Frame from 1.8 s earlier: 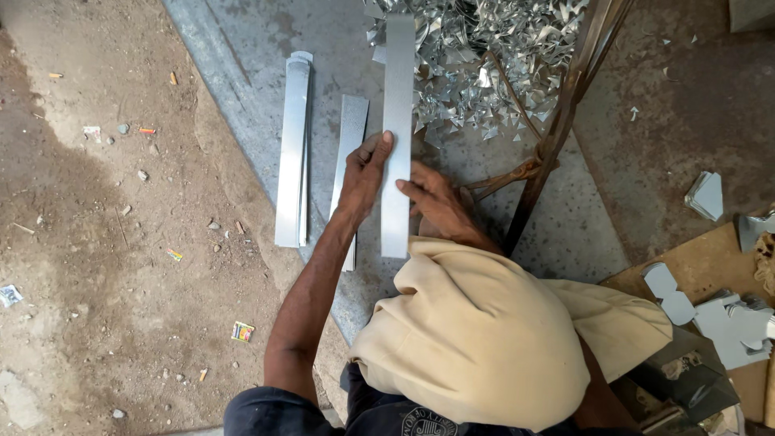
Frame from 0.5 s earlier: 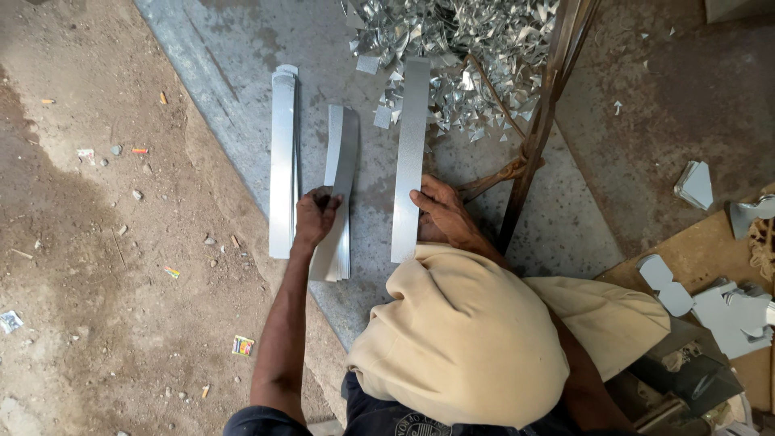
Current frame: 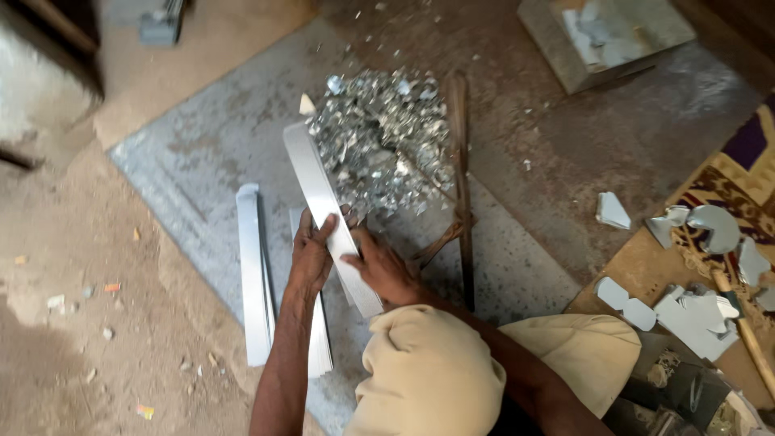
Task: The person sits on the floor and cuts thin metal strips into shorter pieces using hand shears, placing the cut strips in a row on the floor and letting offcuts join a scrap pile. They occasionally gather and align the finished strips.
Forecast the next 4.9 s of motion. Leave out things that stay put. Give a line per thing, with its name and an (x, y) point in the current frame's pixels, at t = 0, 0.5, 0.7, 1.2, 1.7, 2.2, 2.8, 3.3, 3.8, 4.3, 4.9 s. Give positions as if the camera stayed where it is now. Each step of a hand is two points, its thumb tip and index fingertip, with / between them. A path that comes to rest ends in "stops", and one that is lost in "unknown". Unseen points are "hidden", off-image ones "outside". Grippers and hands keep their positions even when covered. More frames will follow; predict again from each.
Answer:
bunch of thin metal strips: (329, 220) (349, 205) (349, 175) (375, 165) (391, 161) (394, 152) (397, 186) (325, 142) (383, 160) (402, 170) (401, 171)
left hand: (327, 215)/(327, 198) (314, 155)/(325, 117) (317, 91)/(271, 63) (356, 45)/(324, 21) (375, 43)/(381, 65) (449, 99)/(432, 124) (452, 184)/(445, 188) (414, 146)/(400, 145) (425, 142)/(418, 138) (438, 138)/(430, 155) (439, 142)/(428, 159)
right hand: (344, 257)/(350, 234) (375, 278)/(382, 227) (408, 299)/(398, 252) (433, 311)/(419, 281) (427, 296)/(422, 270) (465, 228)/(485, 183) (488, 201)/(493, 157) (501, 257)/(507, 245) (462, 285)/(467, 279) (476, 290)/(472, 280) (471, 290)/(473, 284)

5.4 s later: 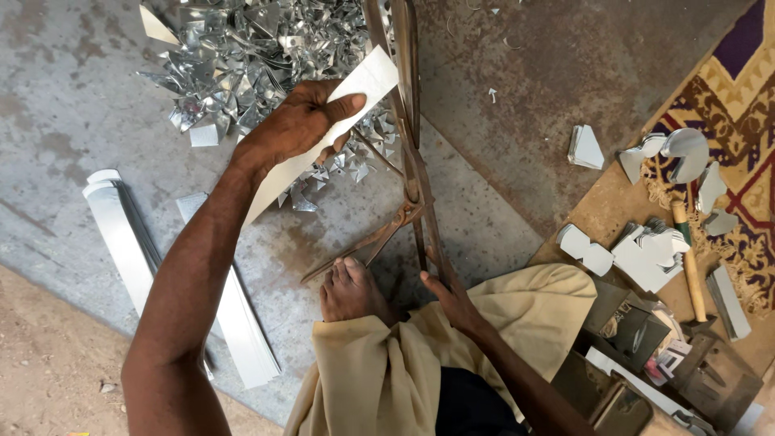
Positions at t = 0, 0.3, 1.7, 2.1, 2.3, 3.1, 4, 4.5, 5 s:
bunch of thin metal strips: (312, 148) (311, 138) (236, 84) (245, 88) (194, 53) (252, 165) (273, 301) (233, 276) (125, 302)
large rusty metal shears: (412, 145) (410, 142) (409, 142) (408, 146) (406, 140) (402, 145) (402, 174) stops
left hand: (365, 98)/(358, 123) (361, 94)/(363, 104) (350, 83)/(341, 83) (351, 95)/(333, 92) (351, 89)/(334, 79) (351, 135)/(335, 135) (285, 258)/(267, 232) (257, 316)/(218, 294) (171, 298)/(89, 317)
right hand: (425, 273)/(431, 248) (424, 273)/(430, 249) (414, 260)/(414, 249) (417, 271)/(418, 250) (416, 260)/(416, 252) (415, 264)/(426, 284) (278, 302)/(278, 292) (250, 307)/(246, 288) (274, 333)/(273, 328)

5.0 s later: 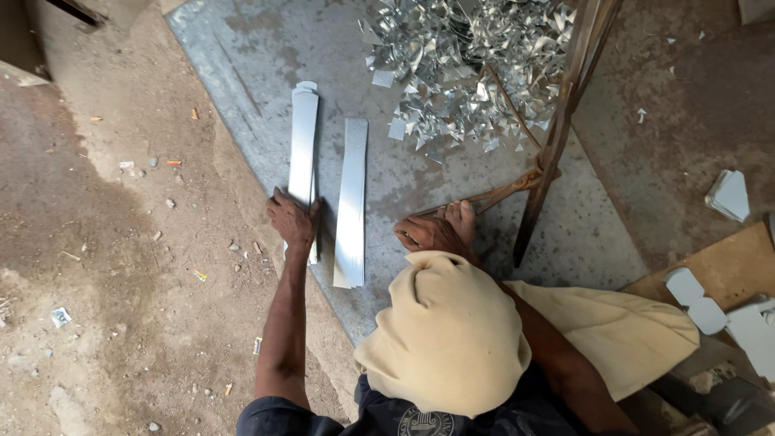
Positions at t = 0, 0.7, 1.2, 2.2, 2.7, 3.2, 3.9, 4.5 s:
bunch of thin metal strips: (351, 202) (353, 197) (352, 199) (353, 196) (358, 168) (389, 129) (450, 130) (469, 128)
left hand: (321, 188)/(270, 176) (373, 202)/(340, 191) (370, 206)/(343, 201) (359, 211)/(339, 197) (365, 177)/(360, 164) (383, 140)/(392, 129) (372, 166)/(355, 154) (359, 200)/(332, 179)
right hand: (395, 232)/(397, 226) (397, 230)/(401, 228) (391, 237)/(391, 228) (396, 238)/(394, 229) (380, 225)/(387, 199) (407, 191)/(402, 185) (444, 184)/(441, 165) (462, 188)/(459, 167)

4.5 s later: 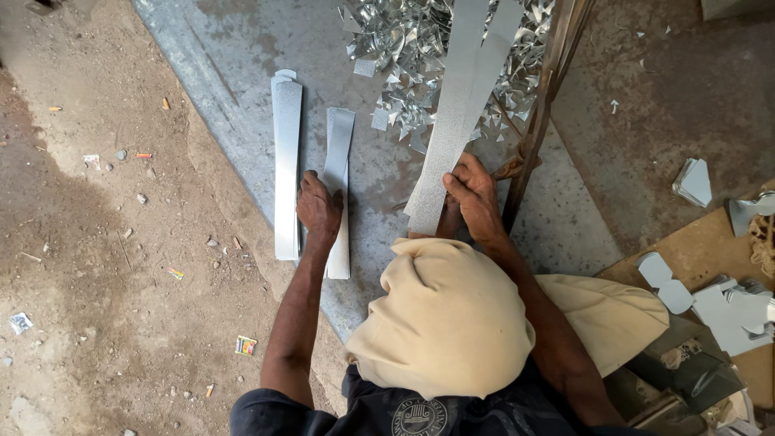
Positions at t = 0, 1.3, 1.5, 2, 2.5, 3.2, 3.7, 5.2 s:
bunch of thin metal strips: (455, 115) (411, 91) (411, 95) (434, 82) (519, 72) (482, 75) (484, 92) (448, 130)
left hand: (343, 191)/(315, 170) outside outside outside outside outside outside (518, 148)/(506, 143)
right hand: (447, 177)/(443, 156) (444, 207)/(464, 163) (447, 217)/(464, 179) (481, 235)/(492, 182) (561, 209)/(531, 202) (498, 248)/(521, 193) (495, 258)/(500, 214) (545, 162)/(562, 120)

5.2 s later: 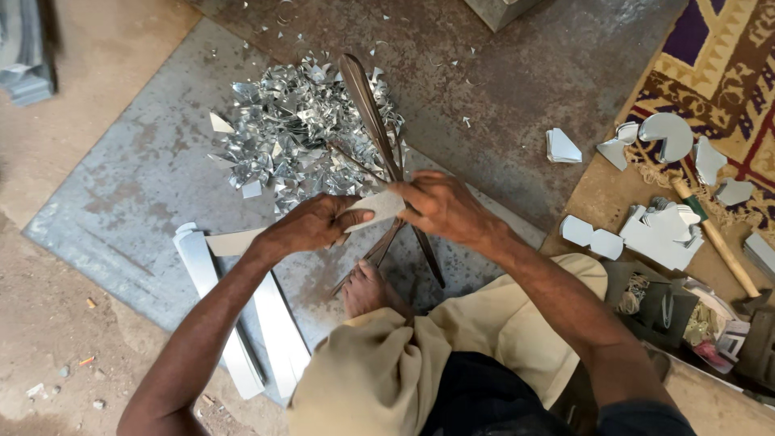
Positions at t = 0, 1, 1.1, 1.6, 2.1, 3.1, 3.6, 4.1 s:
bunch of thin metal strips: (309, 228) (262, 164) (273, 166) (323, 169) (325, 174) (301, 165) (268, 131) (260, 120)
left hand: (370, 215)/(369, 209) (334, 144)/(322, 146) (331, 134)/(320, 134) (348, 124)/(352, 143) (351, 131)/(352, 150) (352, 131)/(352, 139) (344, 119)/(334, 112) (344, 124)/(333, 121)
right hand: (402, 212)/(389, 179) (437, 260)/(446, 238) (430, 264)/(437, 247) (438, 276)/(433, 272) (434, 272)/(438, 255) (429, 269)/(430, 251) (423, 265)/(426, 253) (425, 265)/(426, 259)

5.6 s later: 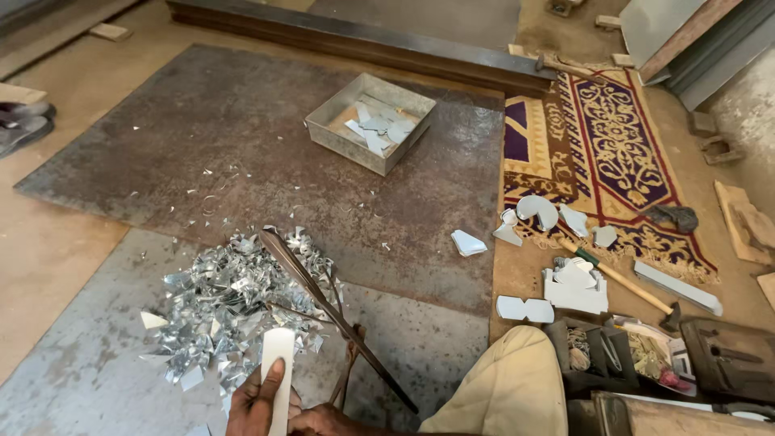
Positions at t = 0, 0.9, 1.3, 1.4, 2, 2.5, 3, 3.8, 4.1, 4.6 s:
bunch of thin metal strips: (275, 388) outside outside stops
bunch of thin metal strips: outside outside outside outside outside outside outside outside outside (227, 419)
left hand: (277, 368)/(289, 369) outside outside outside outside outside outside outside outside outside

